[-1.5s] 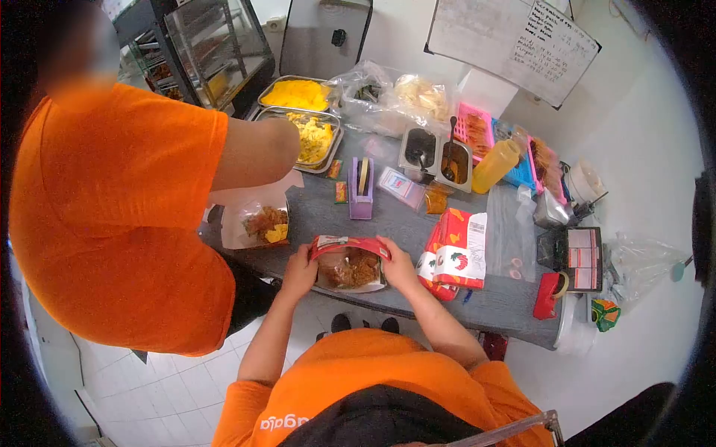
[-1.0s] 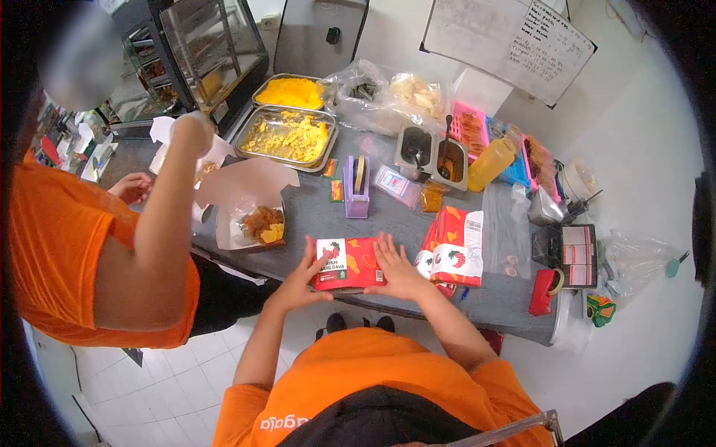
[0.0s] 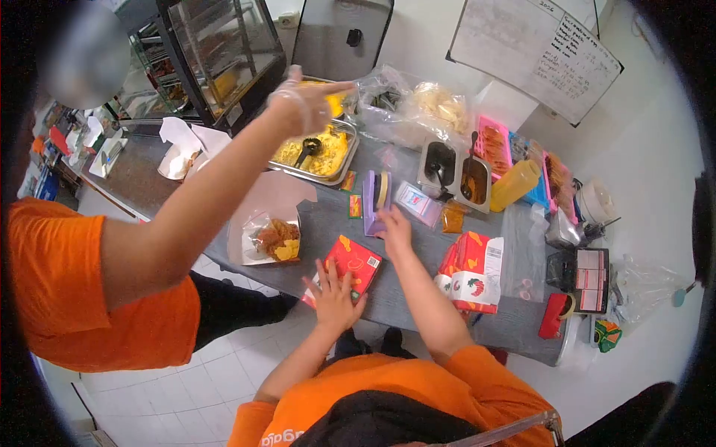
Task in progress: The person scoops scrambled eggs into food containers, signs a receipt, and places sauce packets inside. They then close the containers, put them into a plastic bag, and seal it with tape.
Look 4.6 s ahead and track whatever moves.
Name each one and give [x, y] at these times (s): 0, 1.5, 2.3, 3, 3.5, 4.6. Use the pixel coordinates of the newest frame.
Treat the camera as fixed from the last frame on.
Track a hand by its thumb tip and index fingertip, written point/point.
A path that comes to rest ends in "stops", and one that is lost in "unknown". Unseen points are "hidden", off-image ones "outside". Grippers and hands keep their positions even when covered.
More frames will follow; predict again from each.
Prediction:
red chicken meal box: [345, 272] [412, 270] stops
red chicken meal box: [271, 229] [319, 264] [324, 273] [328, 277] [325, 285] [323, 266]
left hand: [363, 296]/[347, 272] [336, 298]/[319, 270] [286, 282]/[287, 267] [292, 294]/[283, 274] [312, 321]/[292, 277] [342, 288]/[325, 270]
right hand: [377, 212]/[372, 218] [353, 242]/[362, 210] [356, 261]/[348, 241] [361, 272]/[353, 246] [358, 313]/[355, 258] [385, 210]/[381, 216]

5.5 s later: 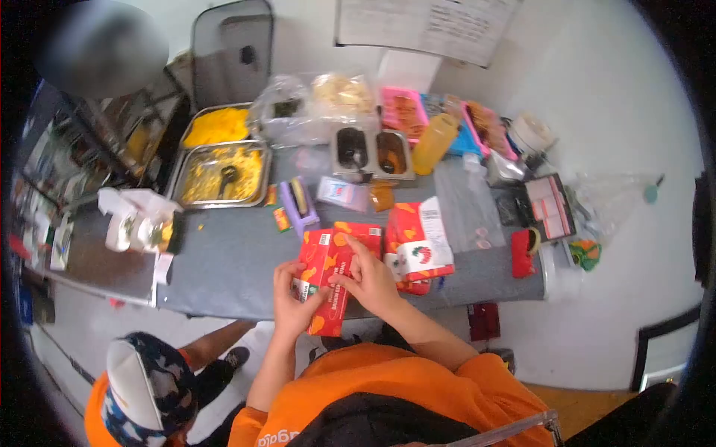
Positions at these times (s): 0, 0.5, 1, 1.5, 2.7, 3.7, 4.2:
red chicken meal box: [324, 279] [353, 256] [418, 235] stops
red meal box with receipt: [422, 238] [418, 245] [457, 214] stops
clear plastic carrier bag: hidden hidden hidden [569, 288] [558, 278] [607, 296] [540, 294]
left hand: [327, 291]/[305, 269] [342, 260]/[334, 254] [410, 242]/[395, 234] [533, 284]/[540, 275] [542, 296]/[554, 286] [566, 293]/[557, 296] [533, 293]/[550, 286]
right hand: [334, 280]/[347, 238] [431, 260]/[434, 255] [487, 223]/[481, 217] [575, 298]/[571, 291] [570, 267]/[568, 266] [621, 325]/[622, 318] [540, 292]/[543, 279]

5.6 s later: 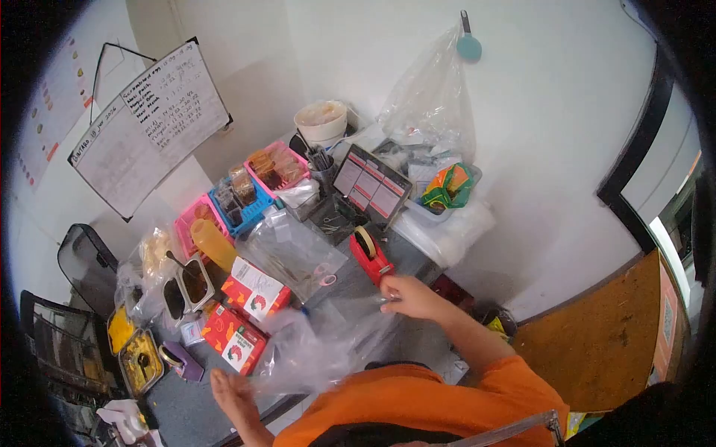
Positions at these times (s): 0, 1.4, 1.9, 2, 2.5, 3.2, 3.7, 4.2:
clear plastic carrier bag: [319, 349] [261, 390] [262, 362] [254, 358] [244, 367] [234, 388] [271, 344] [257, 325]
blue pen: [305, 317] [305, 317] [331, 286] [342, 276] stops
left hand: [222, 370]/[227, 382] [237, 432]/[241, 432] [268, 442]/[267, 434] [247, 440]/[255, 432] outside/[253, 436] outside/[249, 444] [277, 393]/[286, 390] [230, 380]/[225, 377]
right hand: [384, 316]/[386, 297] [360, 354]/[351, 345] [339, 321]/[330, 311] [342, 315]/[335, 304] [349, 331]/[340, 325] [377, 342]/[370, 341] [332, 297]/[333, 295] [278, 277]/[275, 267]

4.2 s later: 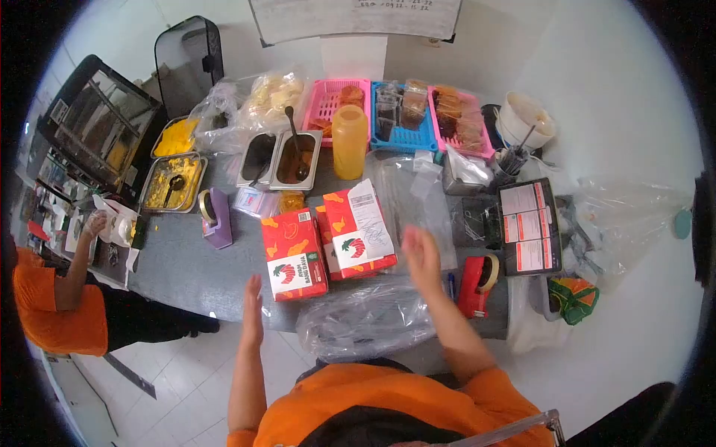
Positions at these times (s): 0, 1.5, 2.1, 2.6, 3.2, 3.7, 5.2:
red chicken meal box: [293, 254] [343, 329] [342, 328] stops
red meal box with receipt: [359, 228] [401, 317] [401, 315] [401, 313] [402, 321] stops
clear plastic carrier bag: [364, 318] [364, 318] [379, 341] [385, 309] [344, 336] [302, 357] [381, 384]
blue pen: [452, 286] [452, 286] [452, 286] [456, 281] [462, 273] [210, 257] [210, 257]
left hand: [255, 291]/[251, 277] [311, 341]/[336, 337] [322, 310]/[318, 295] [305, 293]/[304, 284] [329, 369]/[318, 347] [334, 366]/[325, 344] [311, 303]/[298, 291]
right hand: [400, 247]/[404, 232] [426, 304]/[410, 299] [414, 287]/[409, 268] [424, 267]/[421, 257] [460, 309]/[459, 290] [237, 287]/[226, 268] [435, 291]/[444, 273]

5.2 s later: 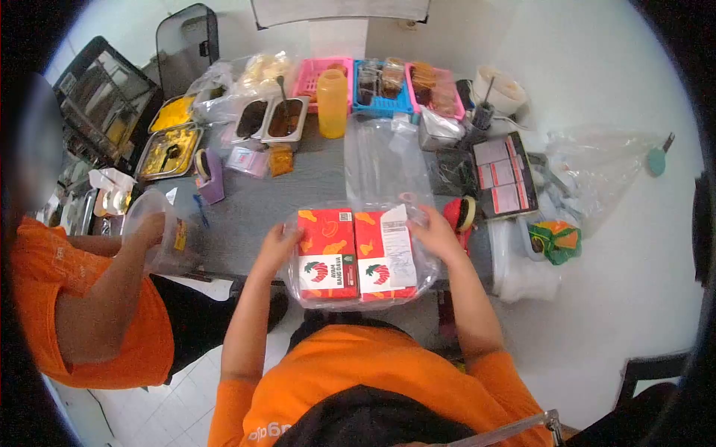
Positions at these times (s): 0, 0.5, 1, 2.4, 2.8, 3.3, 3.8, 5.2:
red chicken meal box: [327, 254] [327, 254] [327, 254] [327, 254] [327, 254] [327, 254] [327, 254] [302, 265]
red meal box with receipt: [385, 254] [385, 254] [385, 254] [385, 254] [385, 254] [385, 254] [385, 254] [370, 252]
clear plastic carrier bag: [358, 259] [353, 256] [352, 262] [354, 263] [358, 262] [358, 260] [345, 264] [312, 265]
small clear plastic packet: [441, 125] [442, 119] [437, 115] [433, 130] [446, 124] [436, 125] [318, 187] hidden
left hand: [295, 232]/[284, 227] [292, 285]/[261, 255] [289, 295]/[267, 270] [294, 291]/[276, 274] [296, 292]/[276, 273] [302, 301]/[294, 307] [304, 314]/[312, 312] [210, 202]/[215, 187]
right hand: [413, 220]/[420, 204] [446, 140]/[449, 130] [442, 110]/[448, 105] [438, 114]/[445, 114] [440, 111]/[446, 113] [442, 116]/[445, 116] [344, 236]/[345, 234] [485, 141]/[473, 150]

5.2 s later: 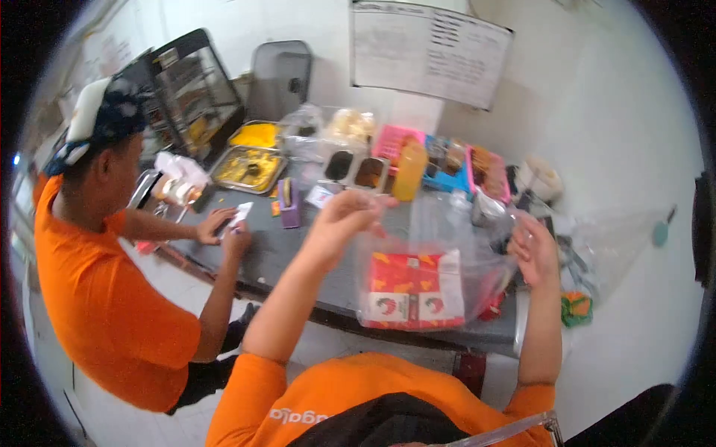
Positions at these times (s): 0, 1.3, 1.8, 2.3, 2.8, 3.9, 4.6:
red chicken meal box: [389, 289] [384, 276] [433, 281] [386, 286] [375, 304] [392, 309] [393, 306]
red meal box with receipt: [440, 289] [423, 288] [465, 316] [423, 291] [408, 280] [417, 274] [420, 268]
clear plastic carrier bag: [425, 279] [418, 288] [464, 292] [427, 291] [413, 290] [419, 280] [422, 295]
thin white sealing tie: hidden hidden hidden [537, 249] [522, 265] [479, 242] [432, 271]
left hand: [373, 221]/[380, 212] [419, 260]/[417, 250] [427, 245]/[429, 239] [424, 280]/[422, 272] [406, 281]/[400, 278] [415, 265]/[415, 260] [419, 288]/[421, 277]
right hand: [531, 220]/[524, 225] [468, 339]/[468, 318] [470, 297]/[449, 291] [524, 269]/[526, 267] [520, 270]/[521, 272] [484, 239]/[487, 233] [431, 285]/[438, 272]

